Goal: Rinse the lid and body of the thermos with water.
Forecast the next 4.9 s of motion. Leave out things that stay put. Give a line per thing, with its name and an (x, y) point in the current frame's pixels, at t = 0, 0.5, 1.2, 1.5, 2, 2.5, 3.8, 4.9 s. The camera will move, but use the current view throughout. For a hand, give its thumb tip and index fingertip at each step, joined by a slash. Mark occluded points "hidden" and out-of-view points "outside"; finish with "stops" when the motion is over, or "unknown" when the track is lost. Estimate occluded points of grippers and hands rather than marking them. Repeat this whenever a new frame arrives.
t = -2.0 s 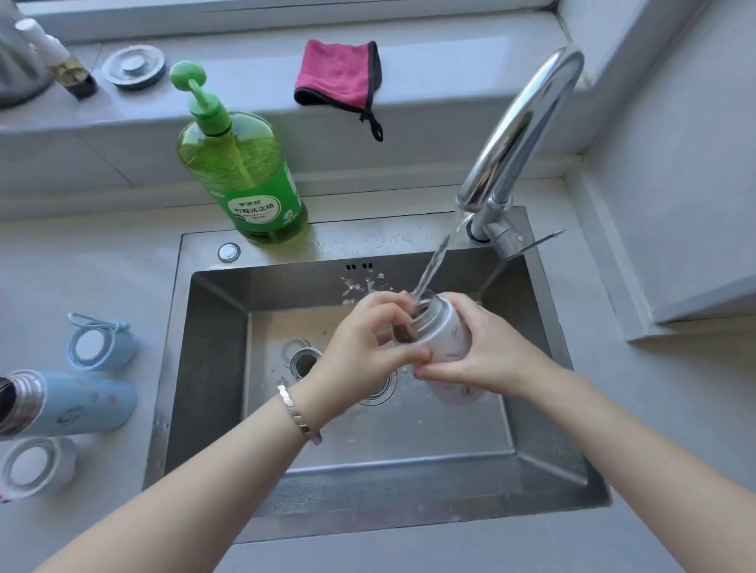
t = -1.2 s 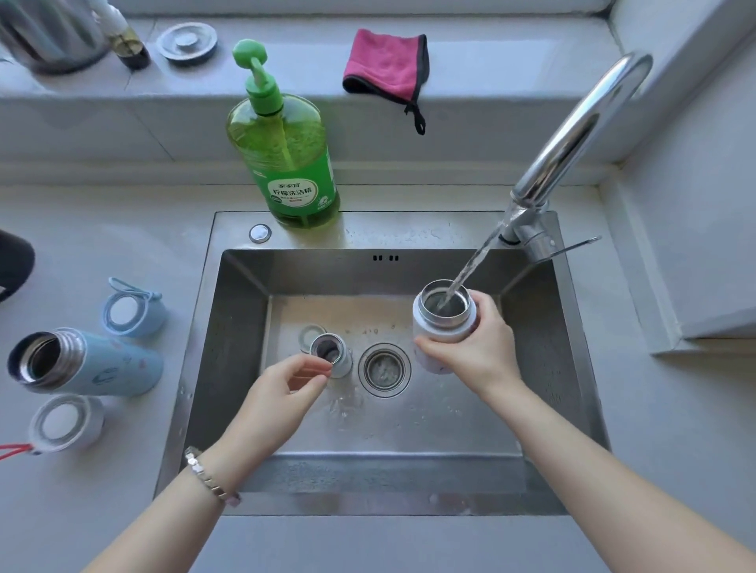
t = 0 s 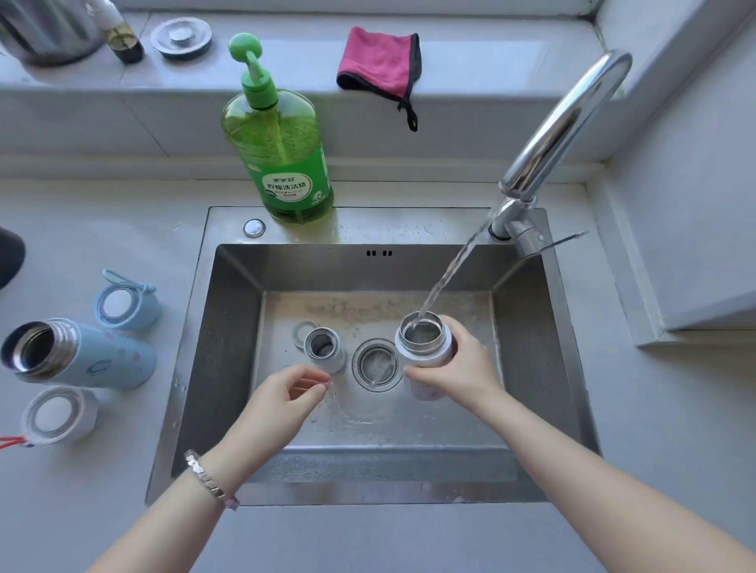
white patterned thermos body: (424, 351) (425, 326) (416, 337) (435, 316) (392, 304) (426, 324) (181, 441) (77, 467)
left hand: (322, 387)/(332, 383) (314, 382)/(324, 378) (395, 353)/(384, 330) (440, 335)/(415, 295) (402, 334)/(371, 273) (372, 383)/(355, 328) (193, 491)/(180, 418) (211, 498)/(212, 488)
right hand: (404, 372)/(417, 329) (397, 347)/(425, 301) (431, 333)/(406, 311) (453, 292)/(423, 301) (413, 279)/(392, 297) (395, 339)/(430, 289) (370, 408)/(368, 403) (316, 421)/(321, 411)

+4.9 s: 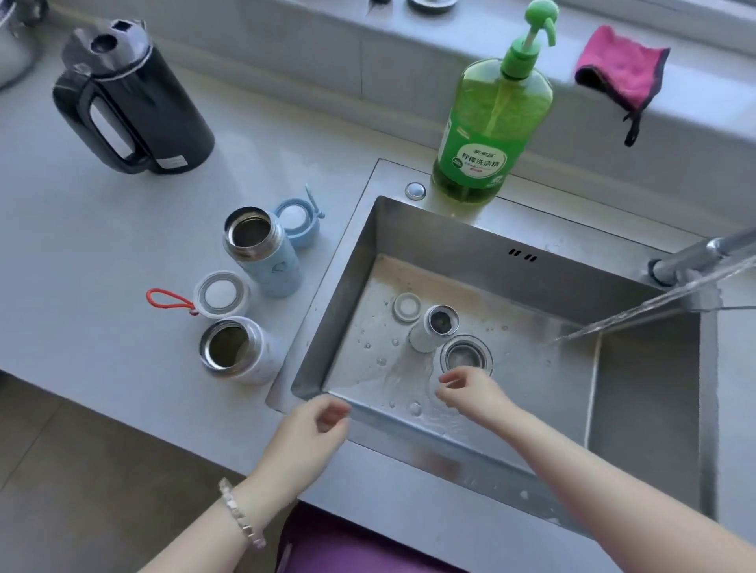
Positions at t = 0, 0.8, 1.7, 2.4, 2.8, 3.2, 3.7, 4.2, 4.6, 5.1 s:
plain white thermos body: (433, 328) (477, 344) (599, 347) (582, 322) (564, 295) (573, 300) (643, 363) (558, 305) (604, 346) (573, 327)
left hand: (345, 420)/(353, 412) (501, 350)/(501, 339) (649, 291)/(608, 337) (622, 269)/(613, 299) (566, 232)/(592, 257) (599, 244)/(611, 265) (624, 292)/(624, 319) (464, 325)/(467, 327) (610, 355)/(566, 312) (623, 339)/(615, 291)
right hand: (436, 390)/(436, 383) (464, 352)/(471, 330) (627, 365)/(641, 325) (607, 347)/(618, 301) (674, 274)/(631, 301) (653, 296)/(626, 314) outside/(754, 351) (580, 293)/(616, 260) (715, 343)/(681, 319) (602, 370)/(624, 320)

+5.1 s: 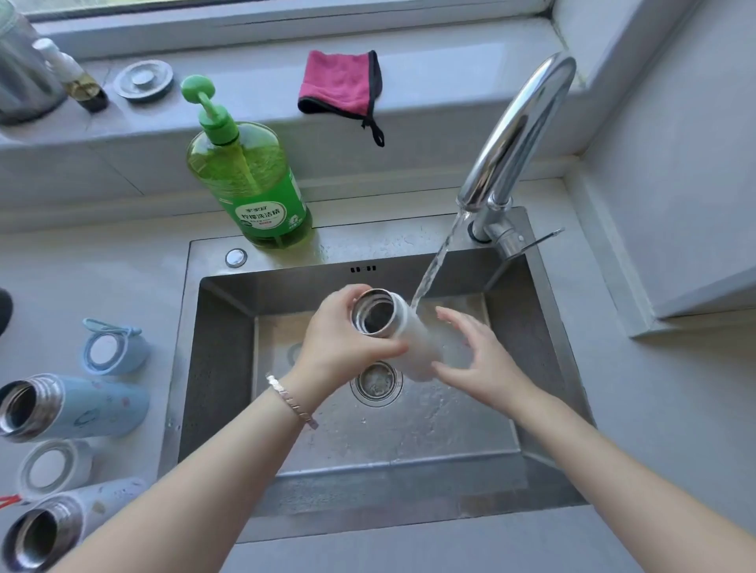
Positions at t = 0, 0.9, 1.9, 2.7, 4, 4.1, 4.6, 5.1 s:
plain white thermos body: (398, 332) (410, 335) (522, 377) (403, 351) (458, 374) (500, 382) (563, 393) (397, 353)
left hand: (408, 341)/(385, 300) (299, 411)/(305, 400) (321, 428)/(327, 417) (311, 425)/(316, 414) (313, 423)/(318, 412) (317, 424)/(323, 414) (328, 426)/(334, 415) (317, 421)/(322, 409)
right hand: (427, 365)/(431, 308) (393, 353)/(410, 307) (486, 412)/(484, 362) (381, 369)/(405, 321) (440, 399)/(436, 339) (465, 412)/(455, 352) (521, 427)/(511, 367) (378, 370)/(400, 320)

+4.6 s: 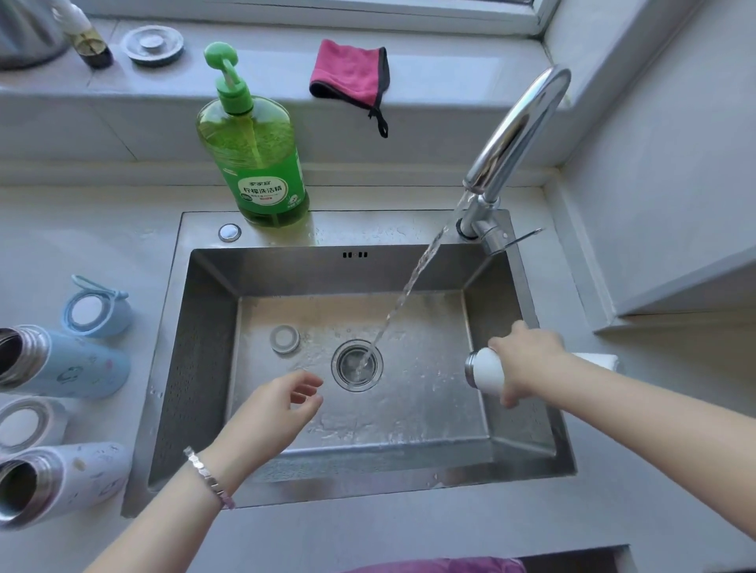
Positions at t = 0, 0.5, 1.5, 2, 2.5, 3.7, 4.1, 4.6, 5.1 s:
plain white thermos body: (537, 371) (391, 328) (313, 400) (191, 426) outside outside stops
plain white thermos lid: (285, 339) (285, 339) (285, 339) (285, 339) (285, 339) (285, 339) (285, 339) (286, 359) (382, 322)
left hand: (321, 393)/(326, 383) (310, 388)/(315, 377) (309, 437)/(298, 375) (183, 436)/(199, 383) outside outside (252, 386)/(256, 380) (261, 390)/(264, 387) (307, 368)/(312, 362)
right hand: (499, 402)/(491, 350) (371, 343)/(394, 298) (318, 387)/(331, 395) (363, 418)/(370, 400) (242, 405)/(252, 387) (229, 401)/(241, 392) (299, 363)/(295, 340) (272, 368)/(288, 346) (386, 301)/(370, 301)

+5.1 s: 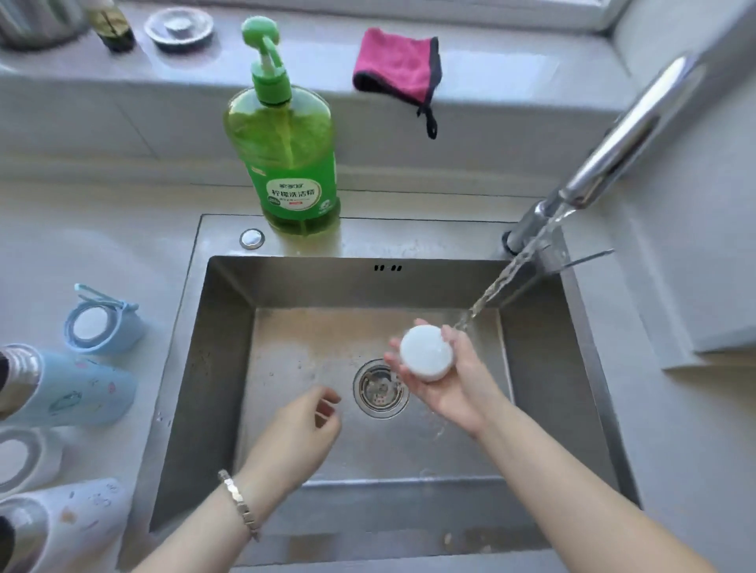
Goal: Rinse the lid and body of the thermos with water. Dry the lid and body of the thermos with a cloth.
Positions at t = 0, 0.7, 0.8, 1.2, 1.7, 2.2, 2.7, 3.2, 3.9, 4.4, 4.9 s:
plain white thermos lid: (426, 352) (472, 344) (461, 336) (452, 325) (412, 354) (467, 329) (481, 307) (404, 328) (273, 357) (247, 212) (246, 251)
pink cloth with black trim: (398, 67) (398, 67) (398, 67) (398, 67) (398, 67) (398, 67) (398, 67) (398, 67) (398, 67) (398, 67) (402, 174)
left hand: (338, 403)/(344, 395) (465, 321)/(475, 322) (457, 308)/(464, 315) (483, 356)/(453, 307) (439, 375)/(410, 339) (490, 366)/(465, 307) (494, 286)/(473, 311) (421, 302)/(409, 333) (302, 358)/(252, 359) (259, 206)/(245, 185) (241, 244)/(239, 225)
right hand: (433, 328)/(416, 327) (448, 366)/(469, 307) (446, 370)/(468, 303) (437, 354)/(461, 291) (490, 394)/(484, 353) (502, 386)/(490, 367) (564, 289)/(588, 267) (568, 272)/(590, 242) (410, 331)/(396, 320) (370, 119)/(354, 102) (386, 141)/(426, 119)

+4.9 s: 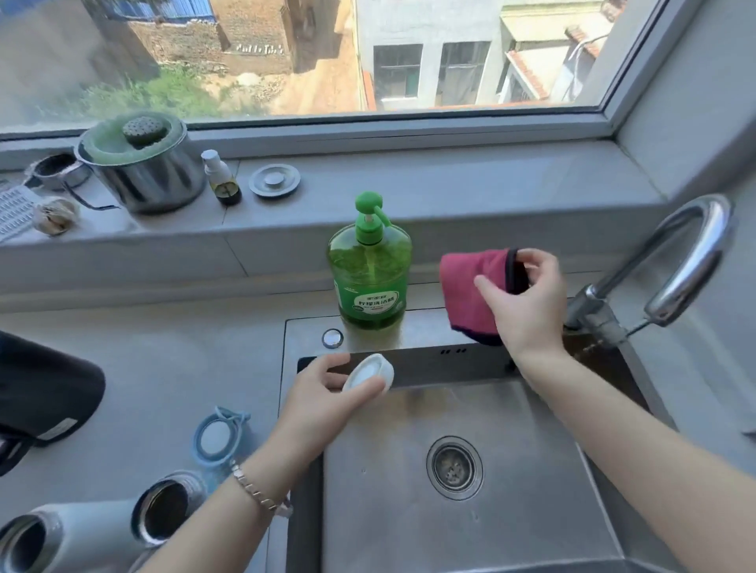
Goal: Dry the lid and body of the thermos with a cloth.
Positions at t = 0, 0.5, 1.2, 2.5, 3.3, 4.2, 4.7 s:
plain white thermos lid: (370, 377) (530, 537) outside outside outside (3, 551) outside
pink cloth with black trim: (482, 292) (545, 501) outside outside outside (267, 530) (270, 552)
left hand: (389, 384)/(358, 353) (537, 553)/(531, 482) outside outside/(136, 548) outside (33, 561)/(20, 504) outside/(51, 482)
right hand: (476, 276)/(507, 257) outside/(522, 559) outside outside (306, 557)/outside (220, 530)/(222, 522) (220, 554)/(226, 542)

